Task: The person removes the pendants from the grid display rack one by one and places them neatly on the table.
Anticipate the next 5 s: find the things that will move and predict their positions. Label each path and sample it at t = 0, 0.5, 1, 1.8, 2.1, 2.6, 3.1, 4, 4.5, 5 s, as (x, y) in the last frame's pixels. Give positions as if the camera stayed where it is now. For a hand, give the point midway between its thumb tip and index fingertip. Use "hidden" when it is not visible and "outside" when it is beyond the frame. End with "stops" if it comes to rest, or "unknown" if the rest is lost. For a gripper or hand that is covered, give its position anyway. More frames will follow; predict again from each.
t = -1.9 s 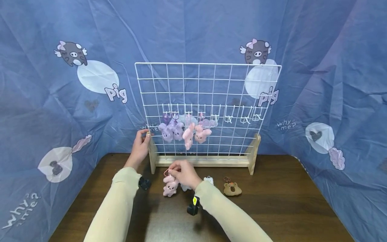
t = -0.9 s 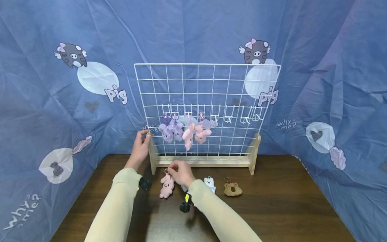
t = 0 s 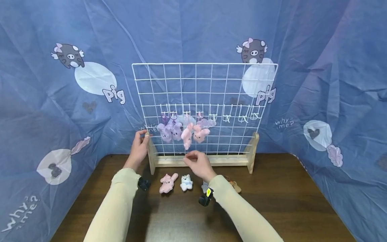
pink plush bunny pendant: (200, 135) (200, 135) (200, 135) (198, 135) (198, 135) (198, 136) (197, 139) (197, 142) (197, 144) (203, 155)
right hand: (183, 156) (202, 142) (203, 130) (197, 125) (196, 125) (196, 126) (197, 127) (198, 128) (198, 129) (202, 140)

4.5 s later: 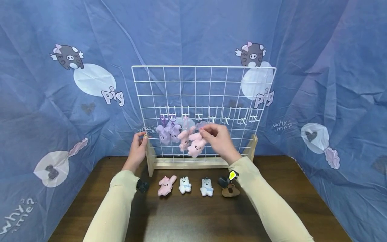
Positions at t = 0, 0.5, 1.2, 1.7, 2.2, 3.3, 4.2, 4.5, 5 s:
pink plush bunny pendant: (196, 146) (202, 157) (217, 179) (228, 200) (233, 212) (237, 221) stops
right hand: (197, 131) (201, 142) (213, 164) (221, 181) (225, 192) (228, 201) (226, 184) (220, 173) (209, 156)

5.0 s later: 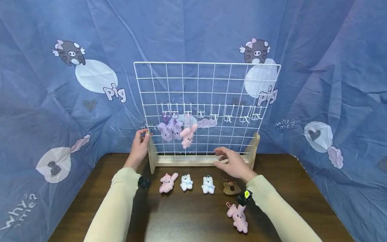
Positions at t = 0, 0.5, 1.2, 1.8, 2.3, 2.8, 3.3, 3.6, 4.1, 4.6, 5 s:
pink plush bunny pendant: (187, 136) (187, 136) (187, 136) (187, 137) (185, 138) (185, 138) (184, 140) (183, 145) (185, 146) (190, 157) (194, 172)
right hand: (211, 154) (202, 138) (194, 129) (190, 128) (187, 128) (185, 128) (185, 129) (185, 129) (186, 130) (188, 140) (191, 154)

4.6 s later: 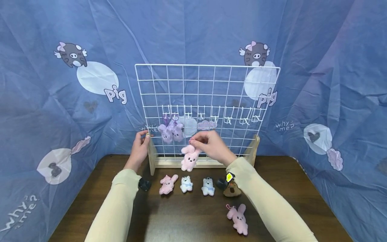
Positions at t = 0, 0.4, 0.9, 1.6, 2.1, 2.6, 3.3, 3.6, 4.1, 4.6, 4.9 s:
pink plush bunny pendant: (190, 159) (194, 173) (200, 186) (207, 204) (209, 213) (210, 218) stops
right hand: (189, 142) (191, 155) (195, 168) (200, 185) (201, 193) (202, 198) (204, 197) (206, 187) (205, 161) (198, 147) (193, 139)

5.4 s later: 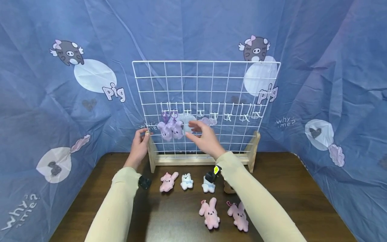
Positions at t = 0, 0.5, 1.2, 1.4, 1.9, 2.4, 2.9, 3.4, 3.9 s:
purple plush bunny pendant: (178, 130) (178, 130) (177, 130) (177, 130) (177, 133) (175, 135) (173, 137) (171, 136) (174, 145)
right hand: (186, 127) (178, 124) (174, 121) (174, 121) (173, 121) (171, 122) (172, 123) (173, 123) (175, 130)

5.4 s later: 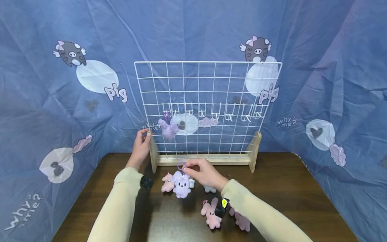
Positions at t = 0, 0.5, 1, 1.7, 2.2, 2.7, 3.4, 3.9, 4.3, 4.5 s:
purple plush bunny pendant: (181, 184) (183, 197) (184, 206) (184, 213) stops
right hand: (182, 168) (182, 181) (183, 190) (183, 197) (185, 192) (187, 170) (179, 138) (174, 129) (174, 126) (173, 125)

